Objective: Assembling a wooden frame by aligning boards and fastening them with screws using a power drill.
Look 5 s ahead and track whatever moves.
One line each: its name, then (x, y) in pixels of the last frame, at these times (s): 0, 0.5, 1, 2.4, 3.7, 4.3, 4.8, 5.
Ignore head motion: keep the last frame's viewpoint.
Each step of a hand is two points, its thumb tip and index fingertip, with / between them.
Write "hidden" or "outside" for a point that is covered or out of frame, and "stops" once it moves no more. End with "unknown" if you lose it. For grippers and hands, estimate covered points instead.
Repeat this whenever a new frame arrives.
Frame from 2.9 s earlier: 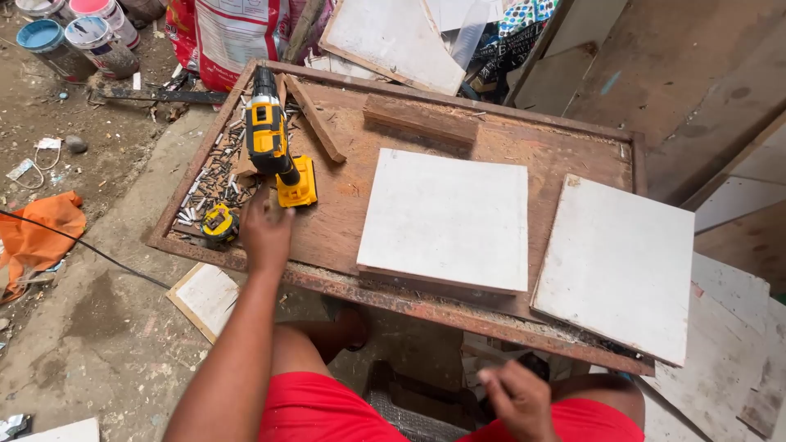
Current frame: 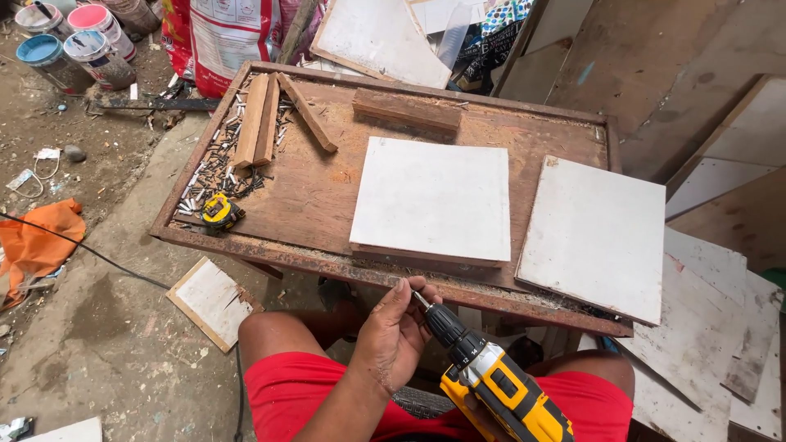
yellow and black cordless drill: hidden hidden (628, 303) (592, 236) (583, 233) stops
small black screw: (414, 292) (431, 296) (505, 224) hidden hidden hidden hidden hidden
left hand: (403, 283)/(420, 280) (430, 291)/(430, 277) (506, 232)/(514, 225) (506, 244)/(509, 245) (507, 248)/(507, 245) (501, 250)/(508, 247) stops

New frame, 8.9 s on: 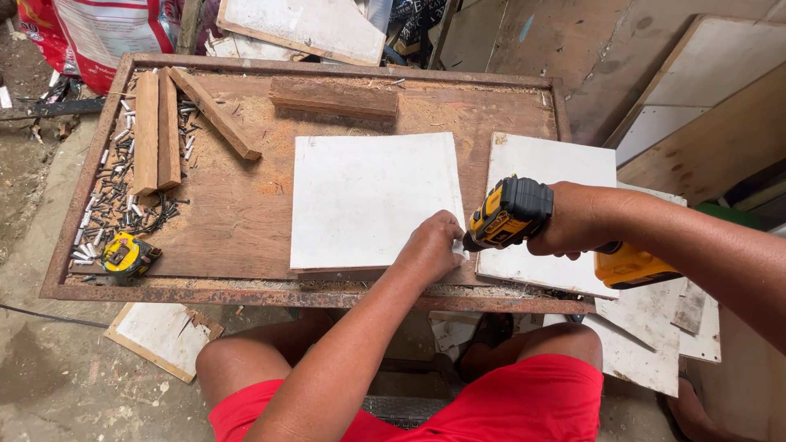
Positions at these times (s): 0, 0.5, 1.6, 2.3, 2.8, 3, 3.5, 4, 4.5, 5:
yellow and black cordless drill: (544, 223) (542, 227) (544, 210) (568, 234) (575, 241) stops
white rectangular board: (376, 199) (376, 199) (424, 167) (422, 169) (424, 171) (425, 167) (391, 184) (377, 195) stops
left hand: (459, 261)/(462, 241) (459, 261)/(462, 242) (457, 269)/(465, 250) (459, 265)/(466, 250) (376, 202)/(333, 187) (351, 180)/(327, 181) (316, 234)/(300, 232) (281, 253)/(283, 245) (298, 274)/(281, 250) (302, 275)/(292, 249)
right hand: (542, 247)/(540, 245) (542, 247)/(538, 246) (548, 239)/(553, 225) (562, 253)/(575, 219) (472, 239)/(498, 223) (468, 247)/(488, 232) (470, 242)/(477, 223) (463, 240)/(464, 220) (461, 238)/(461, 216) (458, 236)/(459, 216)

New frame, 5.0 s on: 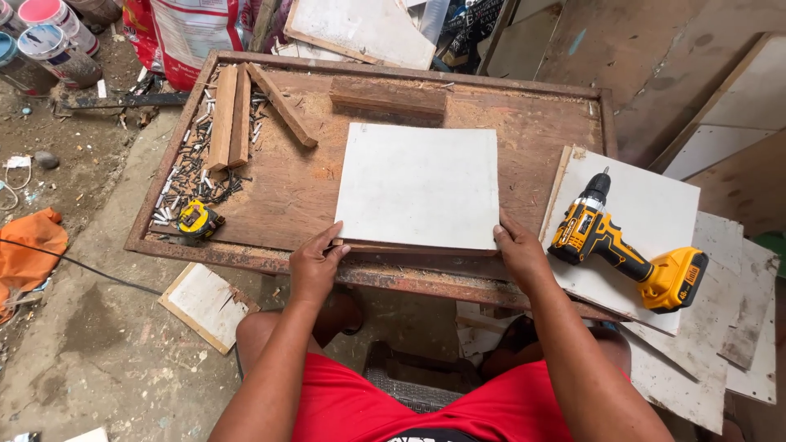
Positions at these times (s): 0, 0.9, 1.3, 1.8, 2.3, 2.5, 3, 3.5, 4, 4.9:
right hand: (497, 228)/(499, 211) (500, 226)/(501, 208) (505, 231)/(506, 211) (485, 251)/(502, 219) (485, 254)/(491, 218) (485, 255)/(493, 218) (492, 253)/(503, 219) (492, 254)/(503, 219) (493, 253)/(504, 220) (518, 259)/(526, 225)

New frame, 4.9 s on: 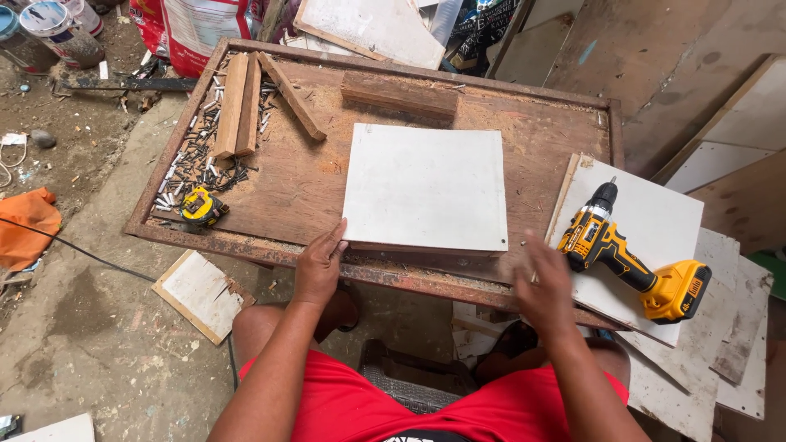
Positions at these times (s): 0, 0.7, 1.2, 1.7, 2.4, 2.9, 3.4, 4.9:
yellow and black cordless drill: (619, 255) (612, 231) (431, 212) (426, 213) (466, 270) (463, 329) (469, 344) (401, 198)
small black screw: hidden hidden hidden hidden hidden (353, 256) (364, 276) (335, 231)
left hand: (345, 242)/(346, 221) (344, 232)/(341, 222) (346, 236)/(341, 221) (264, 187)/(271, 182) (325, 219)/(327, 213) (350, 245)/(360, 257) (361, 265)/(363, 276) (345, 230)/(350, 228)
right hand: (520, 264)/(530, 230) (604, 260)/(614, 211) (435, 230)/(420, 191) (429, 230)/(419, 191) (449, 302)/(456, 274) (431, 345)/(429, 320) (443, 367)/(450, 347) (373, 230)/(389, 220)

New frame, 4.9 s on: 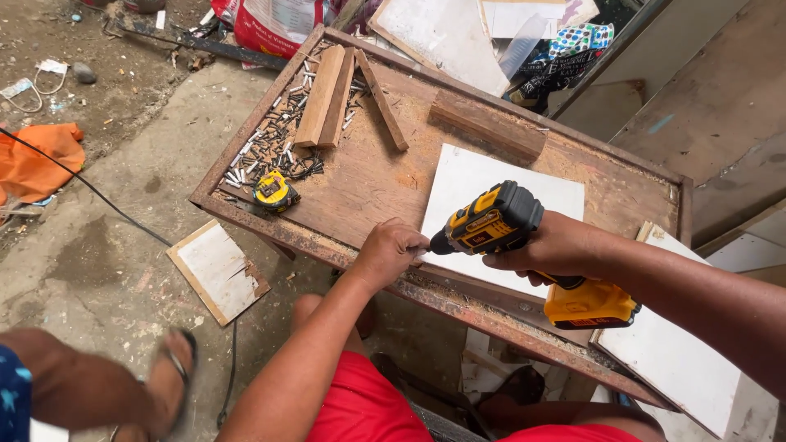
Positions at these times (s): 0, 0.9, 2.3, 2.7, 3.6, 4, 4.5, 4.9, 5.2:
yellow and black cordless drill: (522, 239) (510, 228) (510, 222) (508, 217) (510, 220) (514, 227) (516, 227) (515, 229) (512, 223)
left hand: (423, 250)/(429, 249) (414, 254)/(423, 241) (426, 250)/(426, 247) (427, 246)/(428, 243) (437, 257)/(418, 235) (435, 261)/(419, 232) (425, 233)/(422, 222) (437, 152)/(437, 142) (455, 133)/(461, 125)
right hand: (487, 265)/(494, 256) (475, 255)/(484, 243) (473, 249)/(480, 237) (472, 242)/(479, 233) (478, 249)/(487, 239) (482, 256)/(490, 245) (485, 257)/(493, 246) (487, 255)/(493, 243) (487, 250)/(492, 239)

